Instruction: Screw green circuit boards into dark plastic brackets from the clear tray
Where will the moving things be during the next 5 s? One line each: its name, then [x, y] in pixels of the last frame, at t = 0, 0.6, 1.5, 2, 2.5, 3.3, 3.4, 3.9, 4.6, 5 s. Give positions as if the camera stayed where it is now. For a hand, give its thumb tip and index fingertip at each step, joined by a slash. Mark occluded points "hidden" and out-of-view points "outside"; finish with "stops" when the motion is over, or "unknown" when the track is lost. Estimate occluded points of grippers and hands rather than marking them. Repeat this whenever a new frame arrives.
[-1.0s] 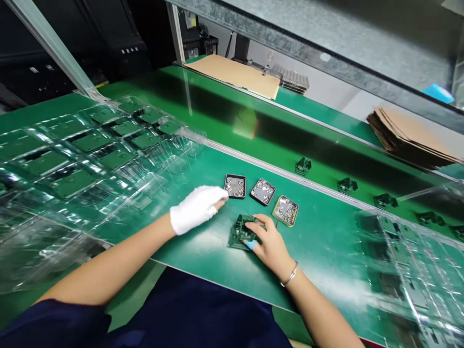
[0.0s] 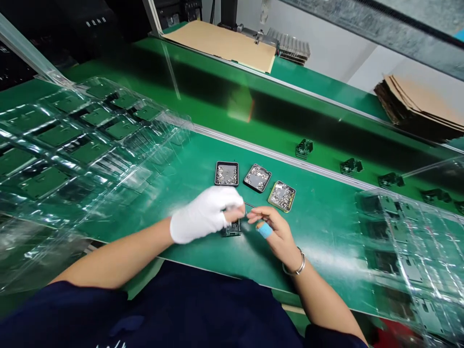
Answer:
dark green plastic bracket: [231, 227] [230, 224] [237, 229] [239, 227] [243, 224] [234, 218] [234, 218] [234, 218] [234, 218] [236, 221]
left hand: [244, 207]/[237, 214] [236, 245]/[234, 228] [241, 237]/[246, 216] [239, 223]/[248, 214] [243, 223]/[248, 214] [223, 213]/[225, 196] [224, 213]/[226, 196] [220, 207]/[223, 196] [230, 237]/[226, 246] [237, 223]/[240, 205]
right hand: [256, 224]/[250, 215] [246, 242]/[249, 242] [251, 224]/[247, 227] [250, 223]/[247, 225] [252, 222]/[247, 223] [259, 179]/[252, 180] [262, 179]/[254, 180] [260, 180]/[256, 181] [238, 241]/[238, 244] [251, 218]/[249, 221]

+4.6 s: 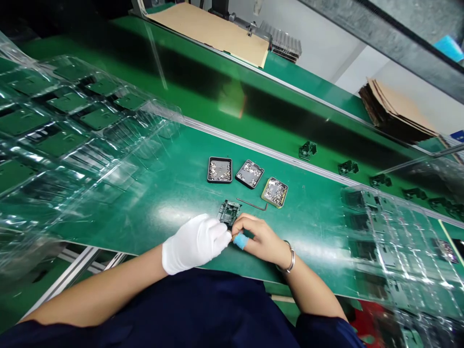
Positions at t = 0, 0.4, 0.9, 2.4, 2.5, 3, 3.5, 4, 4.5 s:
dark green plastic bracket: [229, 213] [230, 217] [232, 220] [215, 213] [215, 213] [217, 214] [217, 213] [224, 212] [229, 220]
L-shaped hex key: [253, 205] [253, 205] [253, 205] [234, 208] [231, 208] [230, 206] [235, 203] [262, 205] [262, 205]
left hand: [225, 233]/[220, 242] [231, 219]/[234, 202] [232, 225]/[237, 209] [209, 222]/[212, 201] [209, 222]/[212, 202] [209, 223]/[213, 203] [210, 222]/[213, 201] [222, 223]/[224, 195] [226, 230]/[233, 206]
right hand: [233, 237]/[233, 240] [246, 213]/[243, 217] [245, 216]/[238, 215] [244, 213]/[235, 211] [241, 216]/[232, 214] [238, 217]/[232, 217] [240, 212]/[235, 210] [232, 228]/[227, 225] [285, 191]/[277, 190]

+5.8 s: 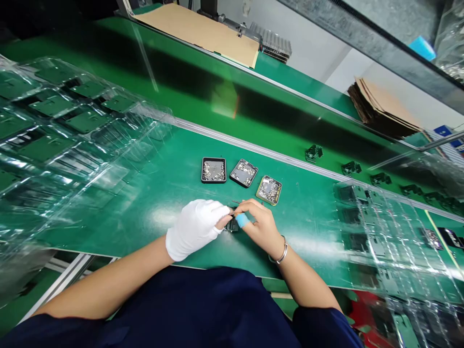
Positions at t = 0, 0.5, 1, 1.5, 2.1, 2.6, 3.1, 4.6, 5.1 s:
dark green plastic bracket: [232, 222] [227, 218] [226, 221] [226, 220] [226, 223] [227, 224] [287, 143] stops
left hand: [228, 211]/[224, 214] [225, 209]/[232, 205] [228, 206]/[231, 207] [226, 207]/[231, 204] [225, 210]/[232, 209] [229, 208]/[231, 211] [223, 205]/[225, 198] unknown
right hand: [239, 213]/[234, 216] [238, 212]/[232, 212] [237, 215]/[232, 213] [238, 217]/[230, 213] [238, 220]/[229, 216] [236, 216]/[229, 212] [244, 203]/[239, 196] [235, 246]/[225, 246] [230, 238]/[222, 239]

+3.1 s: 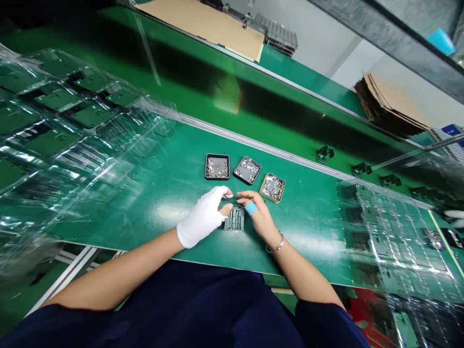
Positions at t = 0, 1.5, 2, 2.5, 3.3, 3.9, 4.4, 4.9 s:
dark green plastic bracket: hidden outside outside outside [226, 213] [224, 209] stops
right hand: [249, 200]/[243, 193] [240, 242]/[229, 241] [234, 234]/[226, 234] unknown

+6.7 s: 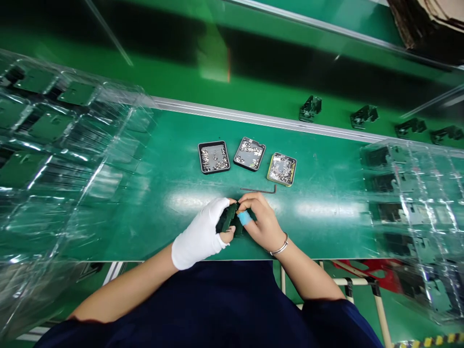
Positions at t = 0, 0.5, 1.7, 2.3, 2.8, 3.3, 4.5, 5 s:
dark green plastic bracket: [228, 217] [231, 216] [224, 207] [226, 211] [228, 213] [224, 216] [220, 197] [212, 208]
L-shaped hex key: [259, 190] [259, 190] [259, 190] [259, 190] [259, 190] [259, 190] [250, 183] [234, 200]
left hand: [233, 225]/[237, 207] [229, 214]/[237, 204] [227, 216]/[223, 185] [227, 214]/[231, 195] [228, 216]/[232, 196] [224, 205]/[225, 209] [217, 204]/[222, 191] [214, 218]/[216, 190]
right hand: [243, 212]/[239, 214] [240, 216]/[236, 215] [256, 164]/[253, 166] [239, 206]/[235, 207] [241, 206]/[235, 206] [236, 209]/[227, 207] [257, 186]/[253, 185] [246, 202]/[238, 202]

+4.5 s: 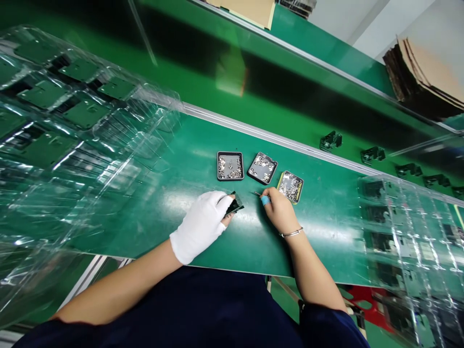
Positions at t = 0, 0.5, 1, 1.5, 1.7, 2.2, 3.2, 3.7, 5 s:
dark green plastic bracket: [233, 205] [226, 214] [226, 217] [227, 217] [225, 215] [238, 211] [249, 222] [249, 222] [243, 221]
L-shaped hex key: [260, 195] [244, 209] [242, 212] [242, 214] [241, 214] [276, 205] stops
left hand: [227, 211]/[234, 199] [223, 224]/[230, 197] [223, 227]/[222, 206] [223, 229]/[221, 207] [223, 228]/[221, 205] [227, 232]/[221, 192] [233, 212]/[234, 193] [248, 212]/[244, 212] [243, 210]/[248, 204]
right hand: [265, 198]/[261, 197] [253, 213]/[246, 211] [250, 220]/[242, 218] [252, 224]/[241, 223] [251, 224]/[242, 222] [242, 221]/[243, 220] [298, 184]/[291, 182] [259, 213]/[255, 214] [251, 211]/[250, 213]

